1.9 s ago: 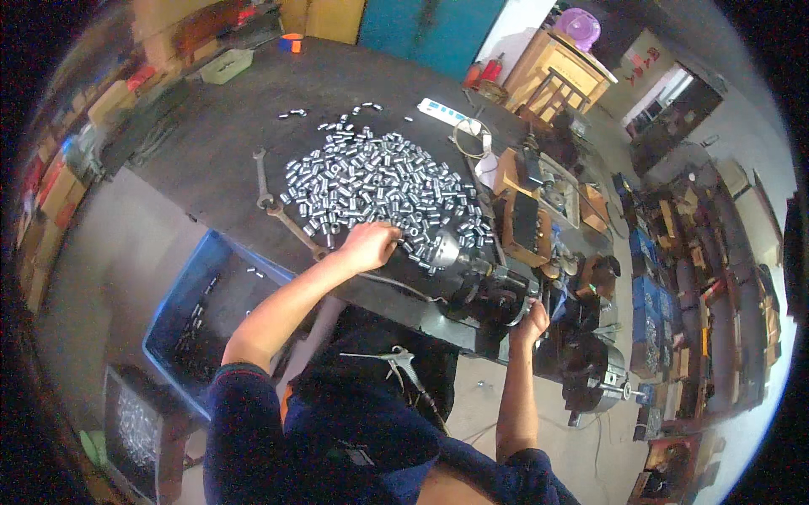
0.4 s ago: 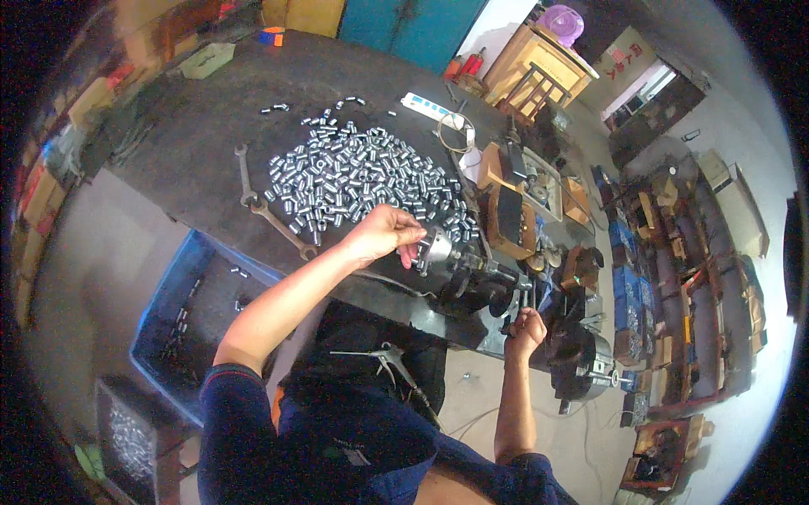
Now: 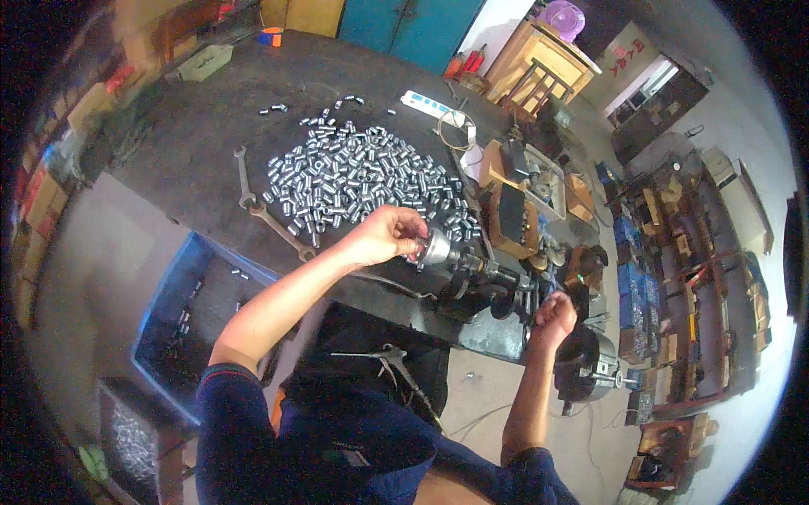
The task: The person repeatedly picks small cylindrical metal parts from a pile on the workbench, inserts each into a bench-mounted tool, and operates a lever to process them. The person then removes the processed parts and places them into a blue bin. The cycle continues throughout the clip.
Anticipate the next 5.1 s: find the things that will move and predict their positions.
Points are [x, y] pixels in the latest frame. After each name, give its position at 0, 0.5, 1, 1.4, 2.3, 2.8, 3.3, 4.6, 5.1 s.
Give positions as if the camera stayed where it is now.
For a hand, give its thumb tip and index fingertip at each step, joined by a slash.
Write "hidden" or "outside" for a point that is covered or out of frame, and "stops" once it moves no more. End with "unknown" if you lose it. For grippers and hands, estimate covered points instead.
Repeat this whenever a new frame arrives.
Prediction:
metal crank handle of the bench tool: [536, 300] [518, 297] [537, 293] [517, 304] [525, 277] [522, 312] [516, 299] [528, 306] [537, 294]
small cylindrical metal part: [420, 242] [420, 244] [422, 243] [420, 245] [311, 249] hidden hidden hidden hidden
small cylindrical metal part: hidden hidden hidden hidden hidden hidden [406, 222] [419, 243] [422, 242]
left hand: [422, 244]/[425, 238] [422, 232]/[410, 242] [423, 234]/[414, 240] [423, 233]/[411, 241] [304, 238]/[297, 255] [234, 306]/[226, 303] [394, 234]/[405, 223] [420, 235]/[416, 248] [421, 235]/[420, 243]
right hand: [562, 295]/[553, 296] [527, 288]/[520, 288] [572, 283]/[562, 282] [532, 302]/[524, 304] [536, 268]/[531, 267] [543, 318]/[535, 317] [524, 301]/[519, 300] [548, 310]/[539, 310] [568, 278]/[558, 278]

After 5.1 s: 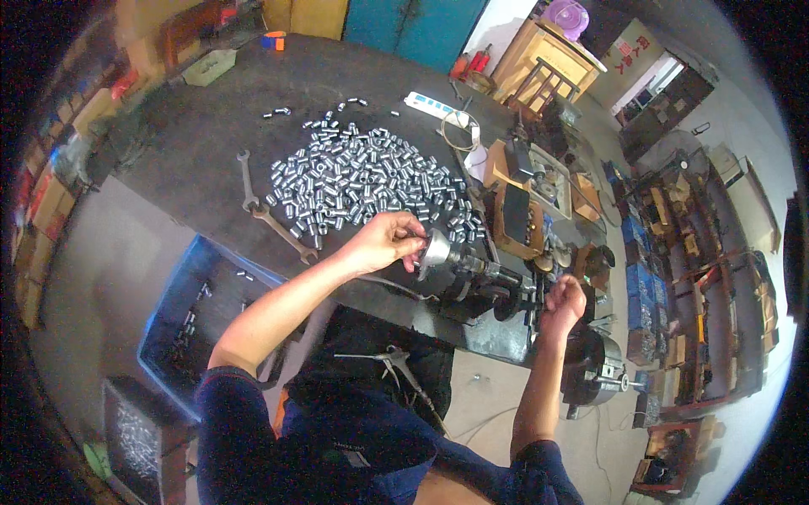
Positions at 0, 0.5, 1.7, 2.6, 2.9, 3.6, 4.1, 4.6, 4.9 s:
metal crank handle of the bench tool: [541, 295] [520, 299] [520, 305] [520, 302] [519, 303] [517, 303] [516, 305] [522, 302] [528, 307]
small cylindrical metal part: [422, 244] [421, 246] [419, 243] [292, 265] [232, 324] hidden hidden hidden hidden
small cylindrical metal part: hidden hidden hidden hidden hidden [399, 242] [396, 241] [420, 241] [424, 243]
left hand: [421, 236]/[421, 245] [425, 233]/[408, 244] [422, 232]/[403, 251] [285, 258]/[280, 272] [233, 315]/[225, 319] [401, 246]/[392, 242] [399, 244]/[395, 242] [416, 241]/[420, 237] [419, 243]/[424, 239]
right hand: [572, 279]/[562, 279] [533, 294]/[525, 295] [534, 306]/[528, 308] [534, 291]/[527, 293] [532, 298]/[526, 297] [529, 305]/[525, 305] [531, 305]/[525, 304] [534, 310]/[527, 308] [544, 318]/[537, 315]

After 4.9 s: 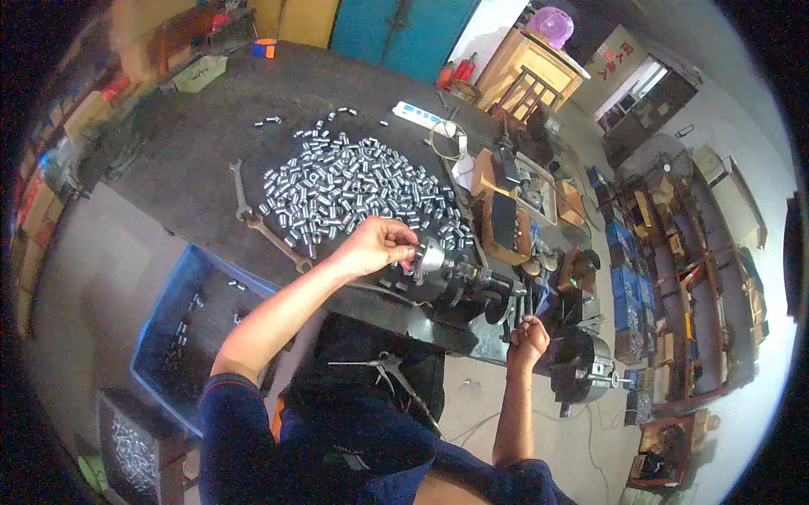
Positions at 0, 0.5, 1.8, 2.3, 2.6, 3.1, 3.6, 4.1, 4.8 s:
silver air blow gun: [387, 365] [387, 365] [387, 365] [387, 365] [387, 365] [387, 365] [430, 378] [425, 407] [437, 398]
metal crank handle of the bench tool: [517, 311] [516, 310] [531, 294] [526, 280] [530, 296] [504, 315] stops
small cylindrical metal part: [417, 251] [415, 254] [414, 251] [414, 251] [414, 251] [363, 299] [338, 346] [346, 369] [349, 361]
left hand: [412, 251]/[417, 247] [412, 250]/[415, 248] [414, 242]/[402, 264] [414, 241]/[401, 266] [413, 241]/[398, 265] [363, 305]/[362, 294] [335, 350]/[343, 338] [347, 376]/[348, 362] [352, 363]/[347, 362]
right hand: [533, 321]/[526, 318] [533, 316]/[522, 318] [560, 276]/[550, 276] [545, 261]/[540, 260] [559, 285]/[552, 282] [454, 376]/[456, 361] [429, 404]/[423, 395] [421, 426]/[428, 428] [432, 421]/[436, 418]

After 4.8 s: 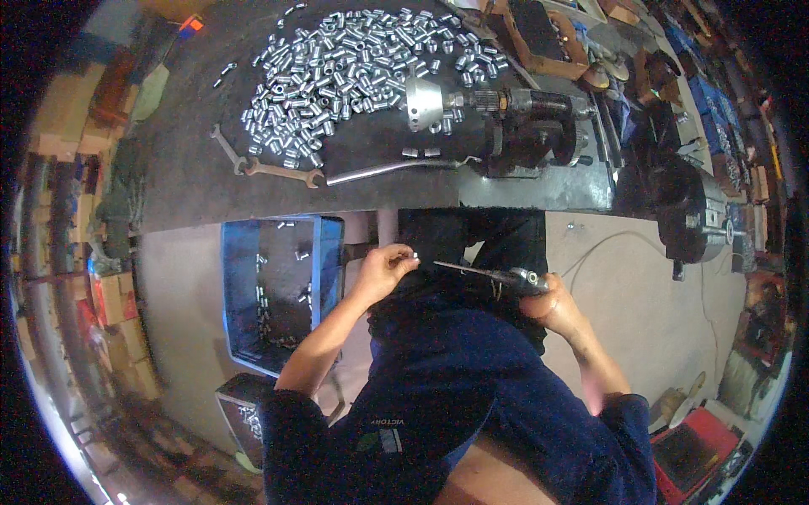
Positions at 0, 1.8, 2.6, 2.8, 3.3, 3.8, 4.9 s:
silver air blow gun: [518, 280] [434, 254] stops
metal crank handle of the bench tool: [580, 149] [599, 137] [601, 109] [592, 103] [599, 143] [593, 141] [603, 115]
small cylindrical metal part: [413, 256] [422, 106] [423, 106] [421, 105] [427, 105] [419, 103] [311, 201]
left hand: [415, 258]/[413, 257] [414, 104]/[422, 104] [418, 95]/[419, 129] [418, 90]/[416, 131] [419, 90]/[412, 119] [417, 89]/[407, 126] [302, 197]/[309, 217]
right hand: [523, 305]/[528, 300] [608, 137]/[605, 141] [634, 83]/[621, 76] [608, 82]/[597, 80] [632, 148]/[621, 148] [612, 143]/[604, 146] [639, 95]/[630, 96]

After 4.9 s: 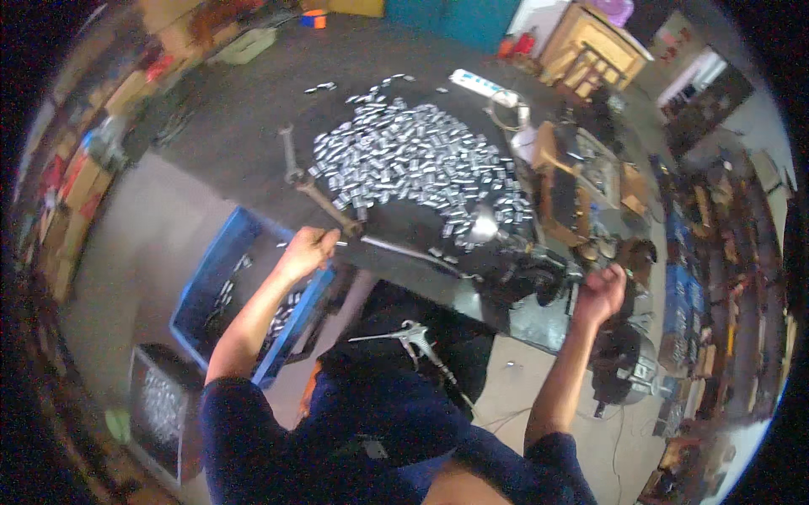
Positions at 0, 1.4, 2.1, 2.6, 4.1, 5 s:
metal crank handle of the bench tool: [584, 280] [563, 299] [573, 301] [580, 272] [569, 292] [565, 294]
small cylindrical metal part: hidden [444, 231] [473, 222] [473, 225] [461, 217] hidden
left hand: [336, 235]/[330, 254] [443, 235]/[444, 230] [471, 223]/[475, 217] [479, 212]/[462, 228] [457, 203]/[440, 226] [419, 255]/[421, 247]
right hand: [616, 273]/[609, 272] [575, 307]/[568, 304] [592, 315]/[586, 314] [601, 258]/[594, 254] [580, 285]/[574, 287] [577, 305]/[571, 302]

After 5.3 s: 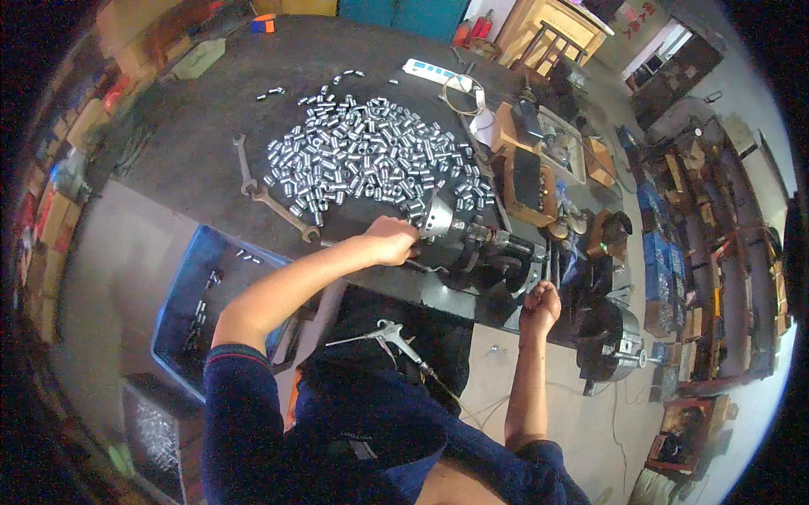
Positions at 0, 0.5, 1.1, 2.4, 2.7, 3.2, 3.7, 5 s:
silver air blow gun: [388, 333] [388, 333] [406, 329] [450, 163] [513, 254] [469, 351] [380, 358] [374, 332]
small cylindrical metal part: [416, 250] [380, 218] [351, 220] [367, 229] [364, 266] [378, 342] [401, 229] [430, 214]
left hand: [409, 253]/[404, 246] [379, 224]/[384, 217] [349, 218]/[349, 217] [371, 229]/[364, 226] [364, 264]/[365, 265] [377, 333]/[378, 335] [397, 234]/[405, 225] [428, 213]/[430, 213]
right hand: [551, 285]/[544, 285] [544, 313]/[545, 301] [438, 362]/[431, 339] [483, 185]/[487, 193] [540, 283]/[529, 263] [482, 362]/[480, 359] [413, 373]/[407, 354] [563, 288]/[556, 288]

